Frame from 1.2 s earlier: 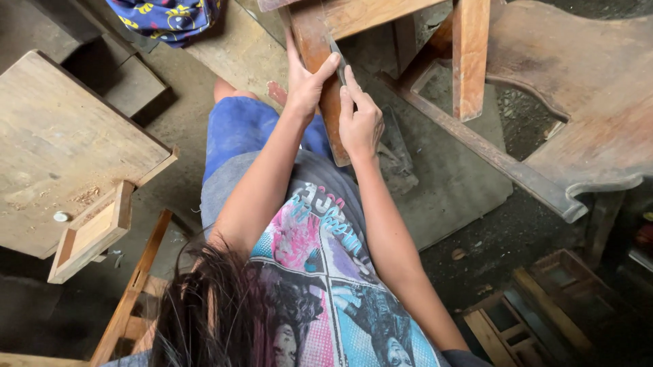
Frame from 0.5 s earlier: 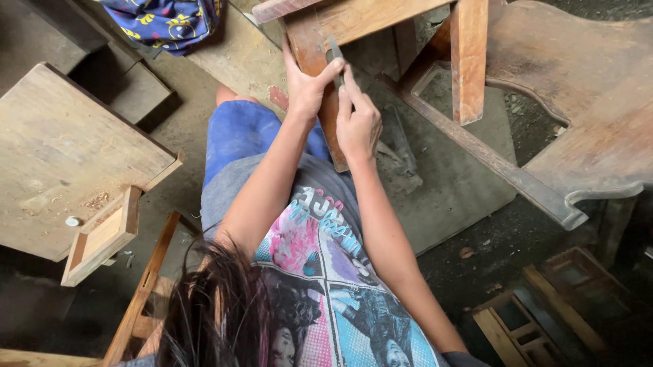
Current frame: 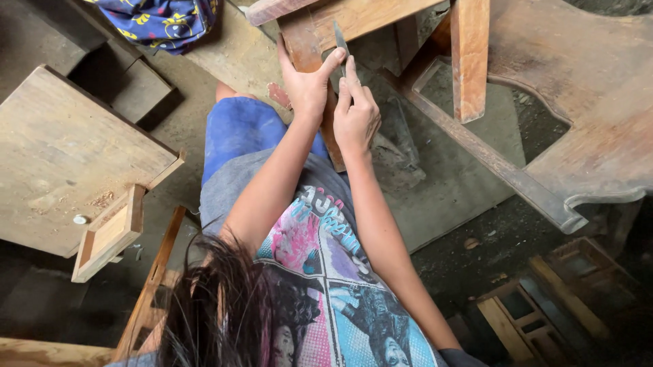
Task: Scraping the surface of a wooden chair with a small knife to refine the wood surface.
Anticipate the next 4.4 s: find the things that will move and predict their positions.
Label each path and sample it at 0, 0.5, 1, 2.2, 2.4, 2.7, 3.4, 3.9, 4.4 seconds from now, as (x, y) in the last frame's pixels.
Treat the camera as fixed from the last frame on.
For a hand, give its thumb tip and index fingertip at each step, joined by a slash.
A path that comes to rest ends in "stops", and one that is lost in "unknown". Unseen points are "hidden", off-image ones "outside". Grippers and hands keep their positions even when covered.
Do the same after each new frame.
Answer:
small knife with pale handle: (349, 67) (348, 67) (373, 88) (349, 85) (372, 66) (372, 77) (379, 94) (397, 115) (402, 105)
left hand: (339, 51)/(281, 33) (341, 50)/(280, 33) (261, 35)/(233, 22) outside (260, 7)/(235, 16) outside/(245, 17) outside/(254, 14) (265, 33)/(259, 32) (280, 1)/(260, 22)
right hand: (344, 83)/(353, 60) (344, 81)/(352, 60) (371, 80)/(363, 91) (347, 77)/(348, 92) (371, 65)/(361, 67) (386, 36)/(369, 50) (413, 49)/(395, 51) (361, 64)/(363, 78) (360, 54)/(369, 63)

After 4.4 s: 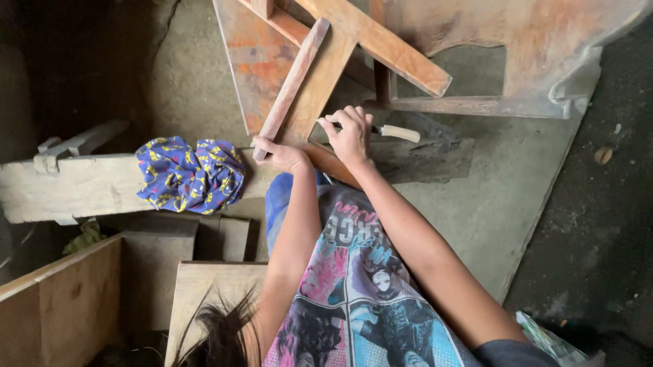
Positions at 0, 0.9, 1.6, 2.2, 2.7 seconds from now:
small knife with pale handle: (369, 128) (360, 135) stops
right hand: (319, 124)/(328, 124) (311, 131)/(321, 134) (311, 135)/(321, 141) (312, 127)/(322, 134) (310, 126)/(321, 134)

